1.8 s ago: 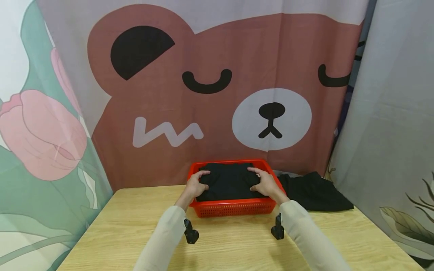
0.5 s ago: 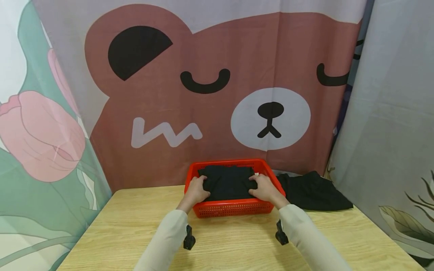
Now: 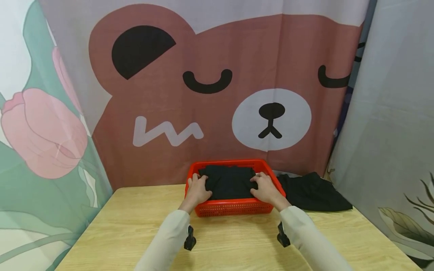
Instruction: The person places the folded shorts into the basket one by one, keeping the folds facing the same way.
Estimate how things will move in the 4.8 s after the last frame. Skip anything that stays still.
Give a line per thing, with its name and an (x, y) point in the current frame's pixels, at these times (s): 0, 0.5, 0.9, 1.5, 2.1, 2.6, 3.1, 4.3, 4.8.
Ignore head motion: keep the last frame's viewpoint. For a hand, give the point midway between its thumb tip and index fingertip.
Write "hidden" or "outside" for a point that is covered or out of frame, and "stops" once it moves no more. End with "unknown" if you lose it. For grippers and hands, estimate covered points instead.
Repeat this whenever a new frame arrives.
left hand: (212, 185) (211, 183) (214, 179) (223, 169) (236, 167) (248, 168) (261, 176) (282, 189) (282, 187)
right hand: (253, 186) (256, 183) (259, 181) (271, 177) (289, 176) (300, 181) (305, 190) (295, 199) (295, 201)

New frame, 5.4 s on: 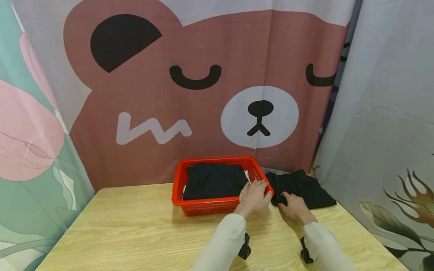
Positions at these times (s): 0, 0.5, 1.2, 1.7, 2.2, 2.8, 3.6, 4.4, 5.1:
folded black shorts: (300, 189) (300, 191) (302, 198) (302, 203) (302, 209) (303, 217) (306, 231) (307, 233) (305, 235)
right hand: (283, 200) (283, 205) (283, 213) (283, 220) (284, 228) (284, 235) (287, 254) (286, 250) (297, 214)

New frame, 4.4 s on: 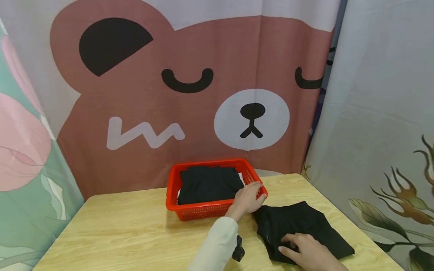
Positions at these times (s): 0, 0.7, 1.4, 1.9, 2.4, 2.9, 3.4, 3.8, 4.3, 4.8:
left hand: (266, 190) (255, 177) (247, 190) (248, 200) (253, 209) (262, 218) (267, 222) (270, 221) (272, 220) (275, 219)
right hand: (281, 249) (290, 213) (310, 203) (319, 205) (324, 209) (326, 217) (326, 218) (323, 218) (320, 220) (319, 226)

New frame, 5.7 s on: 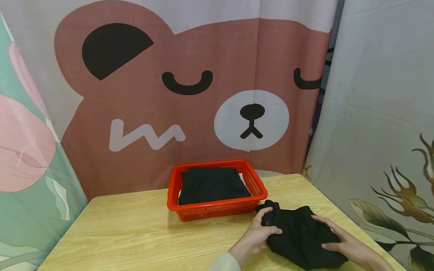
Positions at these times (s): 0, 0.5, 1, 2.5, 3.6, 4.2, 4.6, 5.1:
folded black shorts: (302, 236) (304, 238) (305, 237) (283, 210) (248, 191) (232, 183) (225, 179) (219, 177)
left hand: (280, 222) (283, 225) (285, 221) (256, 199) (222, 185) (207, 177) (201, 173) (198, 170)
right hand: (318, 230) (322, 238) (327, 235) (307, 205) (274, 186) (258, 177) (250, 173) (243, 168)

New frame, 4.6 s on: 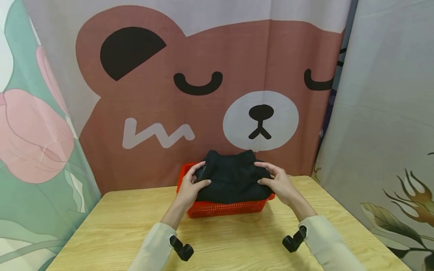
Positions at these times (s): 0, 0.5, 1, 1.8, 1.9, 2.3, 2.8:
folded black shorts: (233, 178) (227, 176) (224, 177) (223, 181) stops
left hand: (210, 172) (206, 169) (206, 172) (205, 179) stops
right hand: (258, 173) (251, 168) (246, 170) (245, 177) (245, 178) stops

